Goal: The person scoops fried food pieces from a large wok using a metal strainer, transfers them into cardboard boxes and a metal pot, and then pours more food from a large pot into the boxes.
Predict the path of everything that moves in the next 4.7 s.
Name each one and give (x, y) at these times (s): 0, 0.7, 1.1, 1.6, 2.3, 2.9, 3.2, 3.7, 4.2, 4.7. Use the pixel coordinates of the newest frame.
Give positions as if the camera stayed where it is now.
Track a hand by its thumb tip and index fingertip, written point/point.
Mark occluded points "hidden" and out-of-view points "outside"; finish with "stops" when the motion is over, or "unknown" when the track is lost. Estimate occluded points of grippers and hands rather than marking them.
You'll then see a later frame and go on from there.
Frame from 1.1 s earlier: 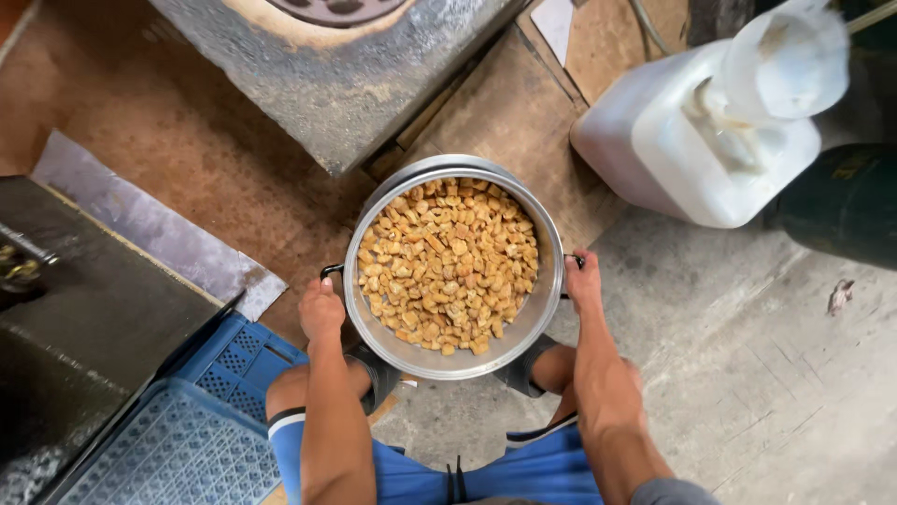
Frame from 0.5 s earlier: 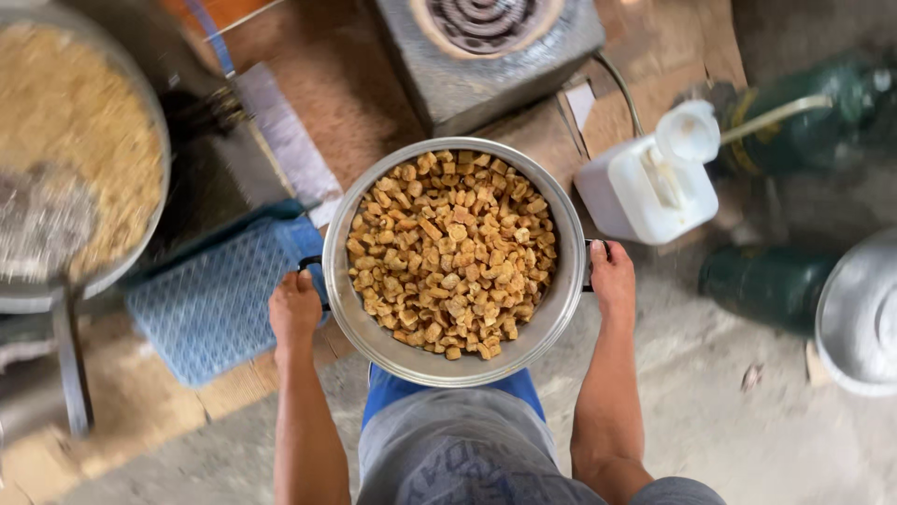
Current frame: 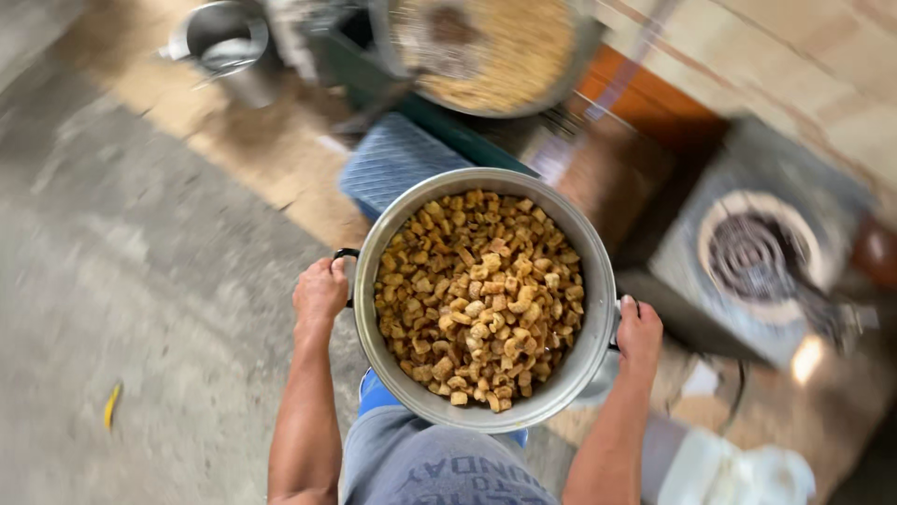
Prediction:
large perforated aluminum steamer pot with black handles: (484, 299) (215, 265) (126, 159) (6, 12) outside outside outside outside outside outside
left hand: (337, 260)/(333, 269) (65, 345)/(82, 355) outside/(9, 251) outside outside outside outside outside outside outside
right hand: (628, 298)/(624, 304) (317, 150)/(322, 161) (205, 36)/(216, 50) outside outside outside outside outside outside outside

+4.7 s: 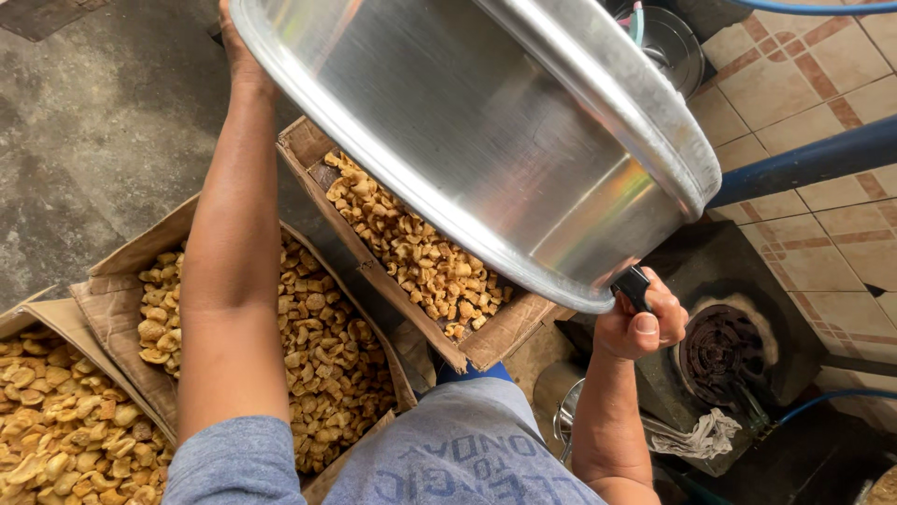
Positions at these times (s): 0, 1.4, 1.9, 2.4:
large perforated aluminum steamer pot with black handles: (491, 129) (559, 200) (653, 327) (617, 470)
left hand: outside (382, 119)/(369, 123) (581, 173)/(553, 174) (667, 316)/(645, 302)
right hand: (654, 311)/(640, 306) (756, 299)/(744, 284) (761, 469)/(772, 459) outside

